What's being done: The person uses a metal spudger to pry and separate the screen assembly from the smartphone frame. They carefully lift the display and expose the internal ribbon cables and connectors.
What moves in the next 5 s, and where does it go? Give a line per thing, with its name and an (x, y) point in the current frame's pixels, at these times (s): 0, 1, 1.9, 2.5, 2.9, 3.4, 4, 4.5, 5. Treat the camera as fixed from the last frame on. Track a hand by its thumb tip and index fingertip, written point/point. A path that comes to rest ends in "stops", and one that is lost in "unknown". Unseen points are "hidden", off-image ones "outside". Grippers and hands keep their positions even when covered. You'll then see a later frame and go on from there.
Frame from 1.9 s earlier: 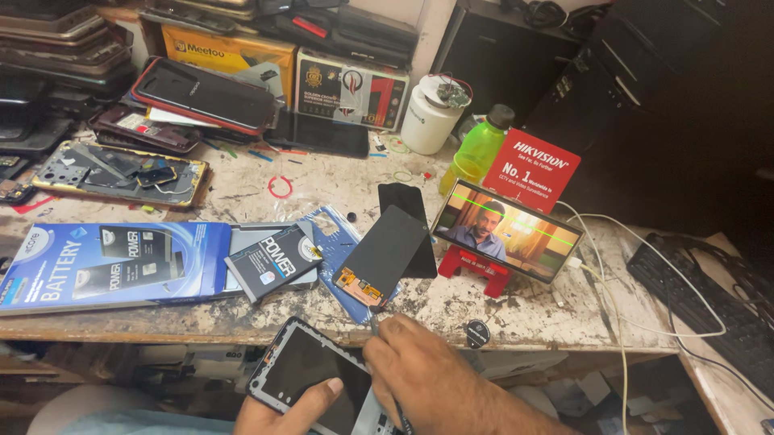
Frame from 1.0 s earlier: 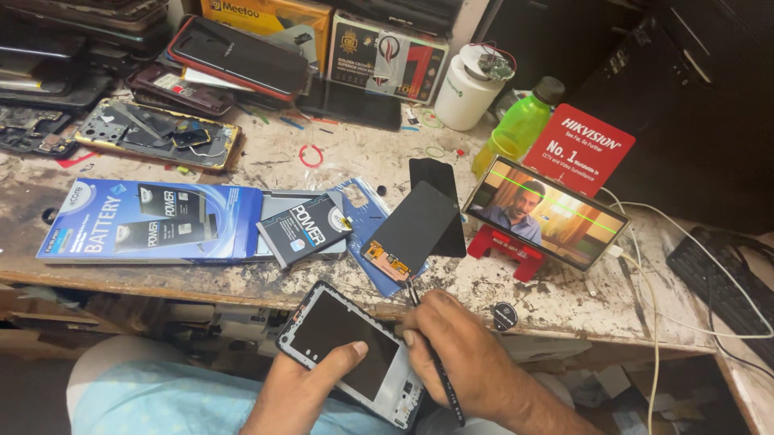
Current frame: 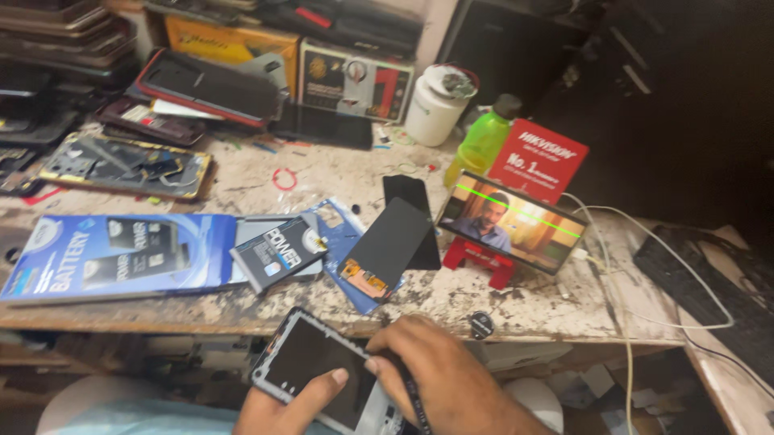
thin dark metal spudger: (412, 393) (381, 363) (434, 366) (436, 378) (436, 388) (430, 387) (426, 377) (387, 351) (384, 355)
left hand: (335, 380)/(327, 337) (341, 384)/(333, 339) (327, 368)/(330, 334) (340, 386)/(338, 342) (339, 391)/(334, 347) (344, 395)/(335, 346) (340, 387)/(334, 351) (340, 393)/(334, 356) (341, 390)/(332, 348)
right hand: (376, 368)/(382, 353) (382, 379)/(375, 357) (400, 338)/(403, 336) (394, 366)/(396, 357) (385, 368)/(391, 361) (374, 364)/(394, 360) (386, 369)/(390, 357) (385, 380)/(390, 367) (380, 378)/(383, 362)

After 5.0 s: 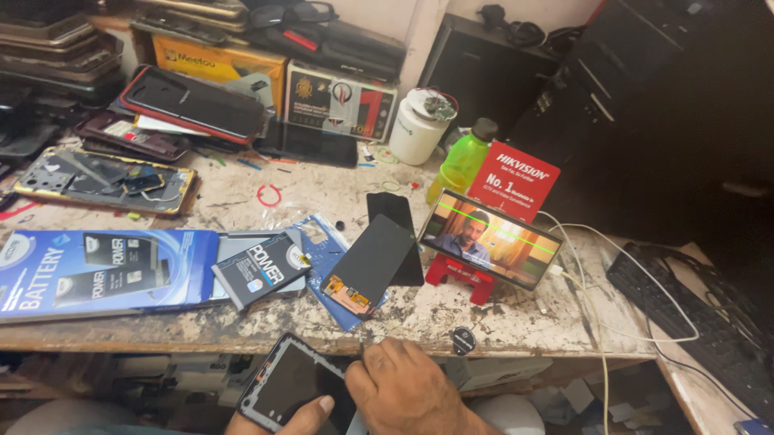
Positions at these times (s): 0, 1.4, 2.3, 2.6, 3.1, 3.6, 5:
smartphone frame with grey and black interior: (305, 396) (316, 357) (310, 344) (309, 341) (306, 342) (303, 343) (310, 349)
thin dark metal spudger: (365, 369) hidden (393, 352) (391, 349) (388, 357) (379, 357) (387, 363)
left hand: (321, 406)/(313, 363) (313, 351)/(312, 323) (310, 337)/(309, 318) (310, 333)/(312, 314) (308, 333)/(309, 314) (302, 337)/(302, 308) (312, 338)/(314, 316)
right hand: (362, 391)/(365, 375) (385, 345)/(386, 325) (363, 339)/(368, 328) (356, 341)/(362, 330) (357, 343)/(360, 335) (351, 342)/(352, 333) (365, 351)/(368, 343)

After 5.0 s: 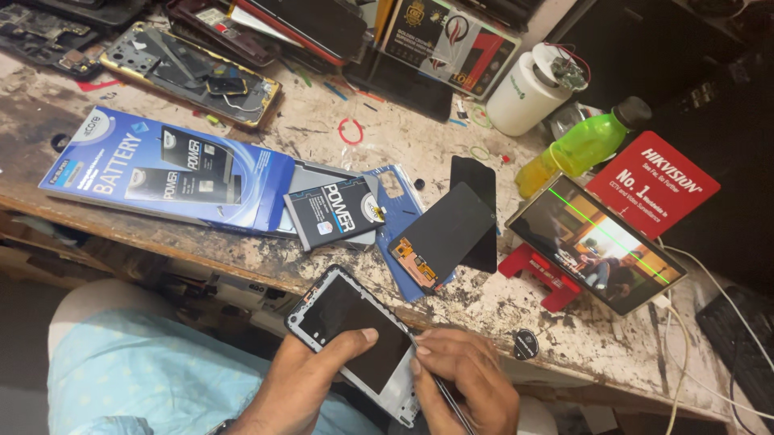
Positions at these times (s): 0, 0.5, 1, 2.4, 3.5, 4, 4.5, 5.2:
thin dark metal spudger: (445, 391) (461, 400) (467, 402) (443, 389) (450, 394) (441, 389) (433, 392) (426, 392)
left hand: (367, 337)/(370, 309) (368, 337)/(368, 309) (368, 339)/(368, 309) (370, 347)/(375, 320) (366, 347)/(368, 308) (370, 350)/(374, 312) (371, 350)/(376, 315) (371, 351)/(376, 324)
right hand: (421, 368)/(429, 363) (431, 372)/(440, 368) (438, 367)/(446, 365) (409, 359)/(417, 354) (412, 358)/(417, 350) (407, 356)/(410, 348) (398, 356)/(404, 348) (395, 361)/(397, 347)

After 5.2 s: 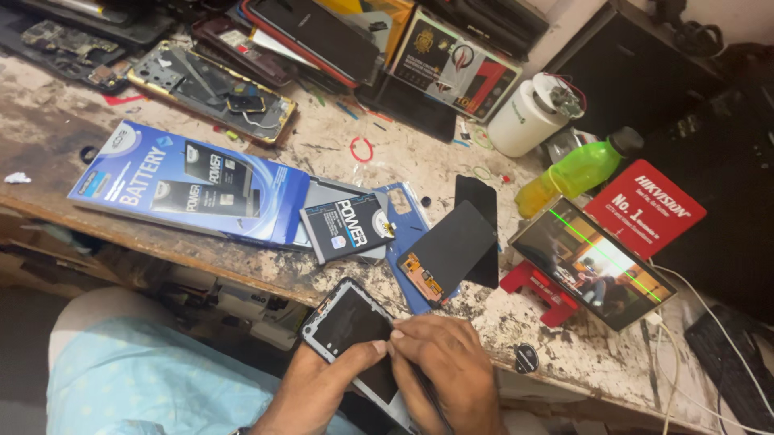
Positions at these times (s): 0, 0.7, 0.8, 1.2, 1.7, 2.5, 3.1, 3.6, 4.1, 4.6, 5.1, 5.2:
thin dark metal spudger: (429, 387) (453, 405) (452, 403) (445, 395) (437, 386) (431, 376) (446, 389) (449, 391) (427, 374) (413, 364) (409, 362) (414, 368)
left hand: (376, 351)/(380, 327) (377, 350)/(379, 315) (378, 349)/(379, 316) (375, 349)/(378, 314) (377, 351)/(381, 319) (378, 350)/(382, 321) (377, 351)/(379, 318) (378, 350)/(378, 318) (374, 352)/(378, 312) (372, 351)/(380, 309) (373, 354)/(380, 313) (375, 353)/(380, 318)
right hand: (401, 359)/(403, 346) (420, 377)/(426, 365) (419, 375)/(425, 363) (409, 365)/(418, 357) (410, 359)/(416, 351) (402, 350)/(406, 342) (410, 357)/(417, 351) (413, 356)/(419, 348) (396, 344)/(400, 335) (386, 335)/(389, 324) (378, 331)/(382, 319) (381, 338)/(383, 323)

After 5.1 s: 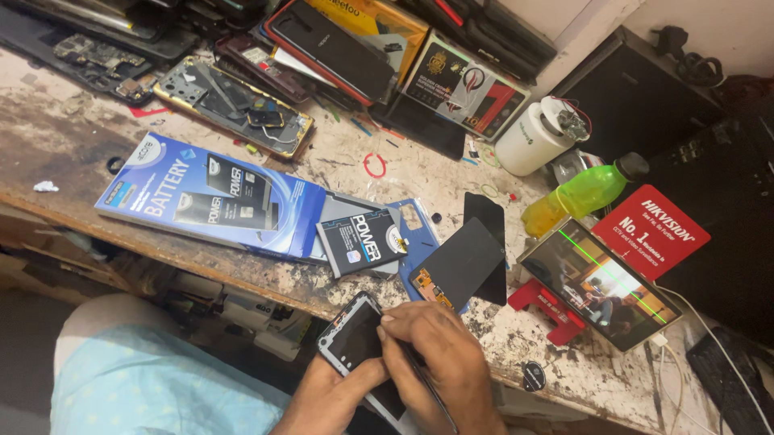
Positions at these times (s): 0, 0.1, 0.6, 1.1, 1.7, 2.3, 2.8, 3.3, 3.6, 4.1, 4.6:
smartphone frame with grey and black interior: (371, 364) (377, 364) (375, 361) (368, 359) (384, 386) (374, 383) (381, 403) (370, 403) (381, 407) (388, 413) (397, 409)
thin dark metal spudger: (422, 375) (428, 381) (423, 378) (414, 370) (465, 397) (446, 378) (489, 415) (426, 407) (439, 407) (470, 423) (491, 434)
left hand: (383, 366)/(390, 326) (385, 365)/(390, 330) (383, 365)/(389, 328) (382, 366)/(385, 323) (389, 387)/(390, 343) (382, 393)/(381, 338) (386, 407)/(390, 359) (384, 415)/(389, 359) (395, 415)/(400, 370) (396, 413)/(398, 366) (407, 422)/(402, 357)
right hand: (392, 344)/(397, 332) (395, 350)/(398, 335) (386, 339)/(393, 329) (385, 338)/(390, 326) (427, 354)/(426, 335) (426, 362)/(434, 348) (434, 382)/(438, 373) (419, 410)/(420, 380) (418, 394)/(429, 381) (443, 376)/(452, 370) (437, 393)/(450, 380)

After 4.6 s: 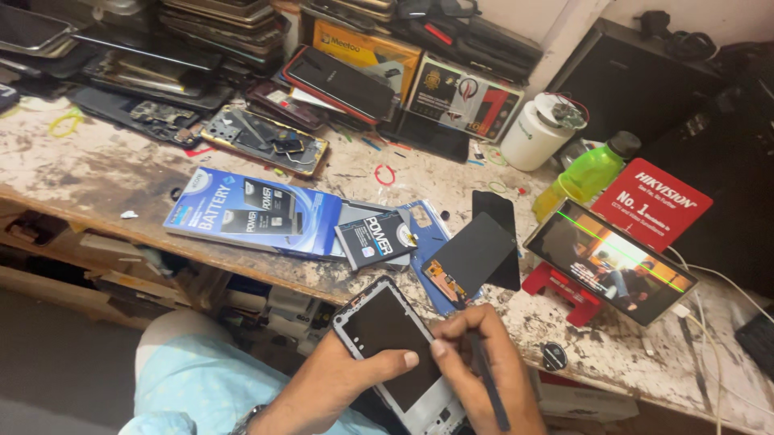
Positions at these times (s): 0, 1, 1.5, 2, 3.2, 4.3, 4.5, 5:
smartphone frame with grey and black interior: (400, 355) (412, 337) (412, 322) (397, 318) (384, 321) (409, 358) (405, 354) (401, 357)
thin dark metal spudger: (489, 378) (497, 366) (503, 368) (481, 350) (474, 337) (490, 365) (484, 362) (468, 352)
left hand: (407, 362)/(405, 316) (371, 314)/(367, 305) (337, 331)/(365, 306) (404, 330)/(409, 308) (403, 325)/(403, 289) (423, 362)/(422, 319) (419, 360)/(420, 328) (408, 362)/(412, 330)
right hand: (439, 346)/(450, 336) (452, 337)/(470, 330) (459, 328)/(475, 321) (448, 318)/(446, 305) (435, 303)/(434, 309) (438, 315)/(440, 333) (436, 325)/(440, 338) (427, 320)/(432, 311)

